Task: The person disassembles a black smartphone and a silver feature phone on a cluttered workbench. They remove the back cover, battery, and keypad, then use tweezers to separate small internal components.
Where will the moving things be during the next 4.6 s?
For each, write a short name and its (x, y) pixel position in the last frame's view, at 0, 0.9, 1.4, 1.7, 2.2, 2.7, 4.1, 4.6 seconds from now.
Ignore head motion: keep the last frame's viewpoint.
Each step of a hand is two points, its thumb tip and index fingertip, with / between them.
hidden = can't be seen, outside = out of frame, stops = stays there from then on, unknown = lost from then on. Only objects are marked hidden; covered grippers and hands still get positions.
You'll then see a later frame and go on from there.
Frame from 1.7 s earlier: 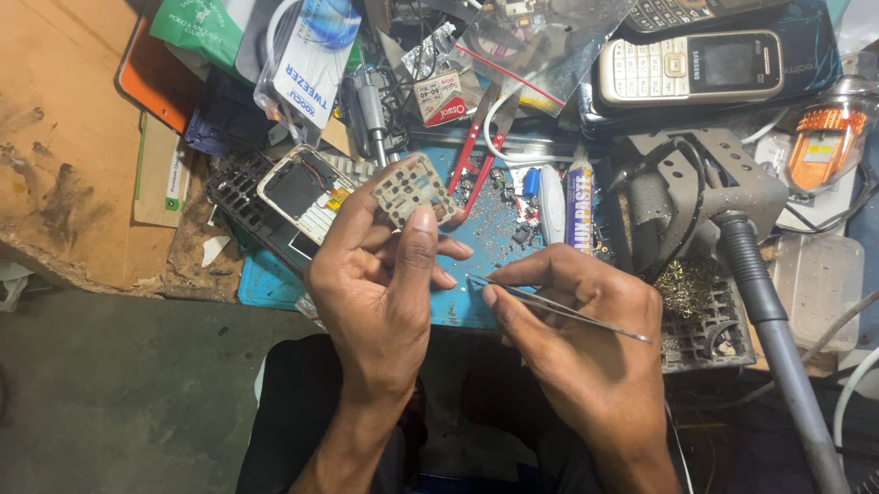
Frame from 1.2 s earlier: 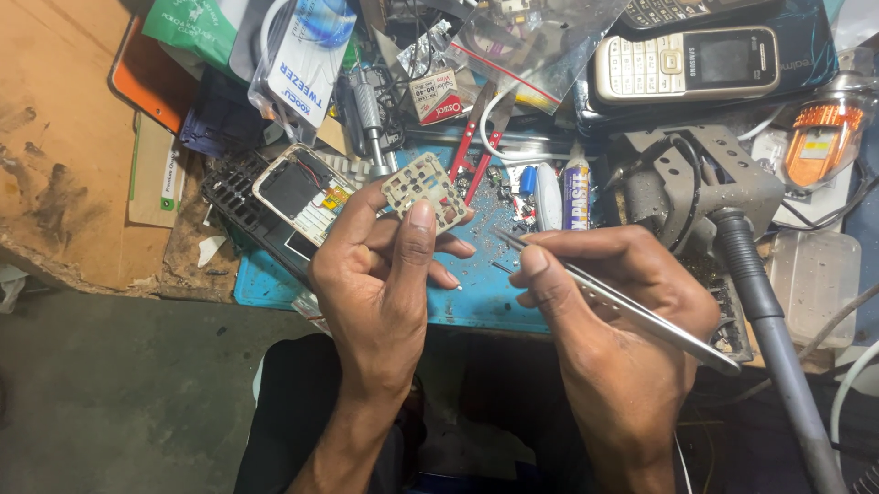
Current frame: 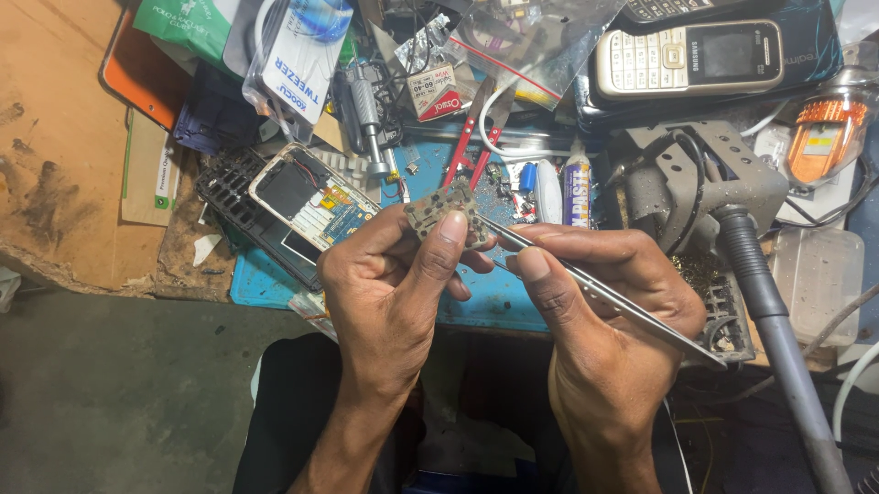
small beige perforated keypad membrane: (446, 215) (447, 215) (448, 217) (450, 218) (449, 219) (448, 215) (442, 215) (394, 198)
metal tweezers: (604, 292) (608, 287) (605, 289) (605, 287) (605, 285) (608, 291) (609, 290) (565, 298)
left hand: (454, 223)/(470, 220) (456, 224)/(468, 225) (456, 223)/(468, 224) (457, 226)/(470, 223) (457, 225)/(470, 223) (459, 226)/(471, 225) (450, 223)/(464, 218) (408, 205)/(416, 205)
right hand: (535, 257)/(547, 239) (541, 255)/(549, 238) (537, 255)/(547, 239) (539, 253)/(548, 235) (537, 256)/(546, 238) (536, 256)/(546, 237) (537, 257)/(547, 237) (492, 273)/(491, 266)

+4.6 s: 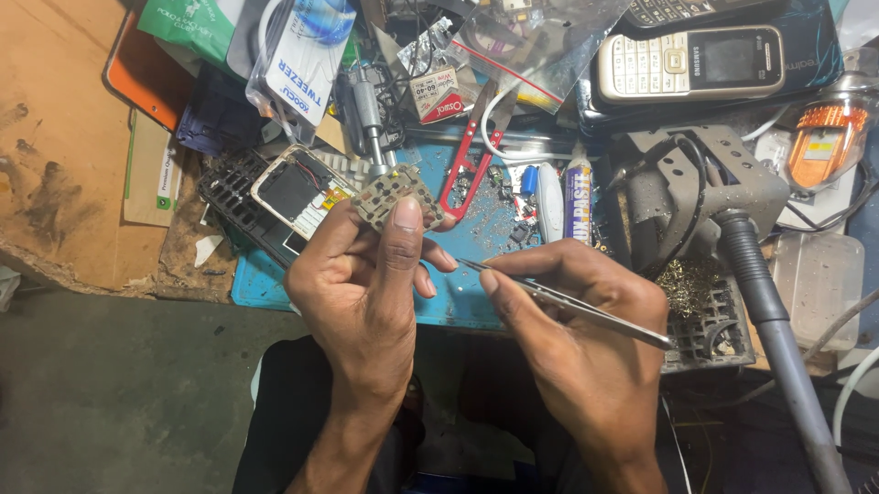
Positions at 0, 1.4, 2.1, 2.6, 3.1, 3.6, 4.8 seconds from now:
small beige perforated keypad membrane: (397, 200) (457, 224) (471, 229) (464, 233) (469, 239) (474, 241) (407, 202)
metal tweezers: (566, 302) (604, 297) (599, 295) (600, 303) (599, 297) (599, 290) (538, 305)
left hand: (410, 207)/(418, 207) (459, 225)/(476, 239) (456, 218)/(484, 223) (450, 221)/(471, 227) (459, 231)/(475, 220) (464, 234)/(481, 217) (394, 203)/(411, 195)
right hand: (494, 276)/(493, 269) (537, 259)/(548, 242) (530, 258)/(545, 238) (529, 260)/(542, 246) (531, 259)/(546, 242) (542, 260)/(551, 245) (467, 287)/(471, 272)

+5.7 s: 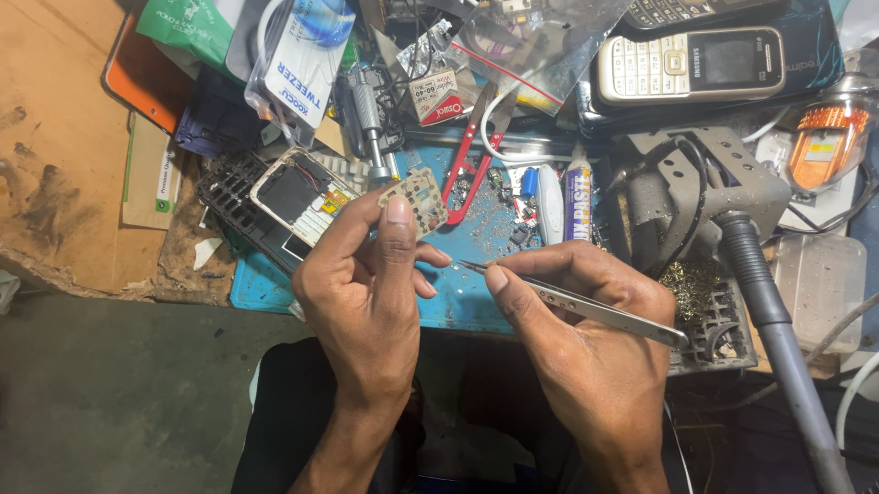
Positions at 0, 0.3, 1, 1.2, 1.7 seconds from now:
small beige perforated keypad membrane: (412, 204) (401, 204) (386, 204) stops
metal tweezers: (574, 302) (572, 303) (565, 304) (566, 303) (541, 307)
left hand: (404, 206)/(414, 195) (385, 200)/(411, 212) (367, 198)/(396, 218) stops
right hand: (498, 274)/(503, 268) (496, 276)/(500, 270) (489, 277)/(491, 270) (492, 278)/(492, 270) (476, 283)/(486, 261)

